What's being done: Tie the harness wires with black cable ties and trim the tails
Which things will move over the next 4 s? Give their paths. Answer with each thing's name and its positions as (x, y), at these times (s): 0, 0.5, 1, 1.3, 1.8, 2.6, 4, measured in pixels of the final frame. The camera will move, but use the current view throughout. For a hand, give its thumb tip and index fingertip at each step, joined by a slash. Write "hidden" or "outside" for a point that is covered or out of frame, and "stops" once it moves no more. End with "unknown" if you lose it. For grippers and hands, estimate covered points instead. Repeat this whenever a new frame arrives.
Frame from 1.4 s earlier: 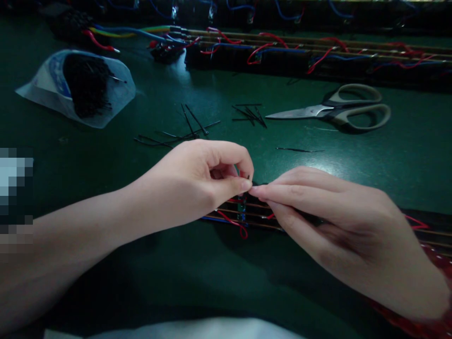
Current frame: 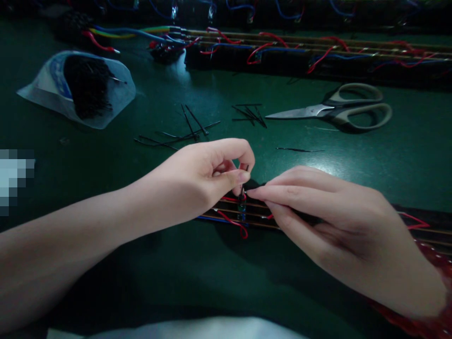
black cable tie: (245, 179) (249, 179) (247, 175) (245, 174) (244, 172) (242, 170) (246, 169)
left hand: (245, 177)/(244, 183) (245, 192)/(247, 192) (247, 188)/(245, 194) (245, 184)/(246, 192) (244, 180)/(246, 188) (244, 179)/(246, 186) (248, 178)/(246, 176)

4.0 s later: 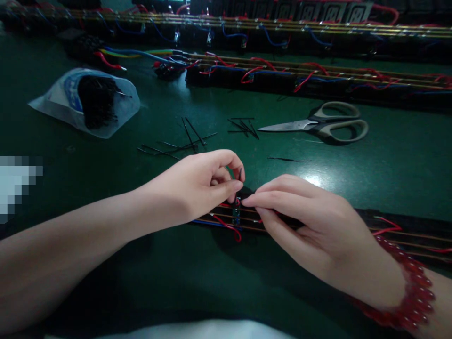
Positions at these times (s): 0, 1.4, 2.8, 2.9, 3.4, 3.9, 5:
black cable tie: hidden hidden (186, 141) (184, 140) (233, 191) hidden hidden
left hand: (241, 185)/(240, 183) (194, 142)/(195, 134) (200, 140)/(199, 142) (203, 141)/(201, 142) (234, 182)/(237, 185) (249, 233)/(254, 231) (233, 229)/(244, 203)
right hand: (265, 204)/(244, 210) (269, 206)/(244, 211) (271, 208)/(245, 213) (271, 208)/(245, 212) (257, 226)/(247, 212) (259, 226)/(255, 243) (264, 194)/(273, 200)

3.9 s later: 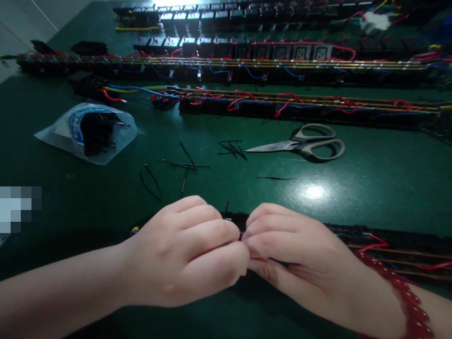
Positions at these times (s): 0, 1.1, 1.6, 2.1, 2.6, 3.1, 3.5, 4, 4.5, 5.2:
left hand: (235, 257)/(239, 255) (224, 252)/(233, 224) (231, 250)/(232, 222) (206, 251)/(217, 258) outside/(253, 328) (219, 287)/(219, 289) (226, 296)/(218, 284) (227, 291)/(220, 279) (228, 289)/(222, 262) (234, 279)/(221, 260)
right hand: (243, 249)/(241, 268) (248, 216)/(258, 221) (244, 225)/(256, 222) (242, 218)/(243, 224) (247, 212)/(245, 225) (247, 228)/(242, 236) (248, 222)/(239, 231) (243, 234)/(241, 242) (242, 233)/(236, 240) (246, 227)/(242, 232)

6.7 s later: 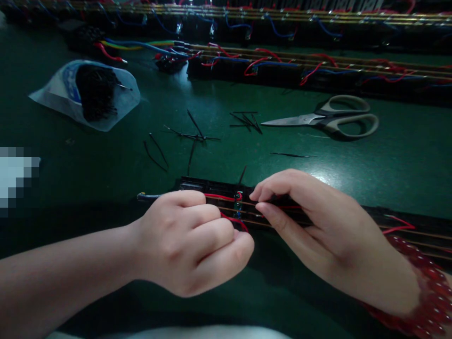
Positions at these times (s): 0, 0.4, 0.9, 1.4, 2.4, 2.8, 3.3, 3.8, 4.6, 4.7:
left hand: (235, 235)/(240, 236) (235, 239)/(225, 237) (245, 258)/(232, 229) (245, 260)/(239, 232) (236, 233)/(233, 230) (239, 236)/(238, 235) (242, 237)/(245, 238) (239, 230)/(244, 231) (230, 235)/(238, 243) (233, 239)/(232, 244)
right hand: (262, 204)/(257, 205) (258, 205)/(252, 208) (260, 206)/(253, 210) (264, 204)/(256, 208) (257, 207)/(243, 212) (255, 208)/(250, 211) (257, 210)/(251, 216) (257, 216)/(252, 221) (256, 209)/(247, 218) (256, 209)/(247, 219)

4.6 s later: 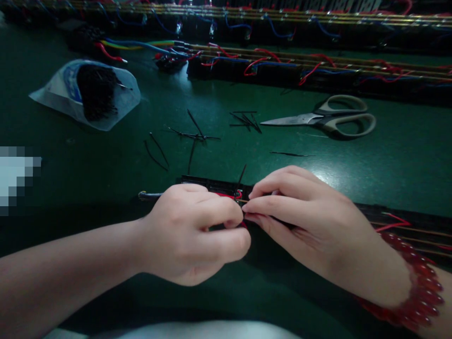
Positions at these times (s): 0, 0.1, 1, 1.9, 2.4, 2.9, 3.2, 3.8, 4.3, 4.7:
left hand: (231, 232)/(238, 240) (233, 236)/(232, 241) (236, 233)/(242, 240) (243, 232)/(242, 236) (239, 235)/(237, 236) (241, 229)/(236, 234) (241, 224)/(229, 228) (240, 224)/(224, 230) stops

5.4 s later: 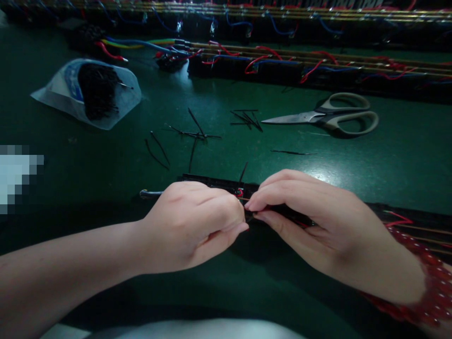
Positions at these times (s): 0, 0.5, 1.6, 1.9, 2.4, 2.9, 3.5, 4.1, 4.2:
right hand: (264, 206)/(251, 213) (264, 206)/(249, 211) (262, 208)/(249, 214) (260, 211)/(249, 219) (258, 214)/(246, 221) (259, 213)/(248, 224) (257, 215)/(248, 223) (259, 210)/(247, 219) (260, 209)/(246, 218)

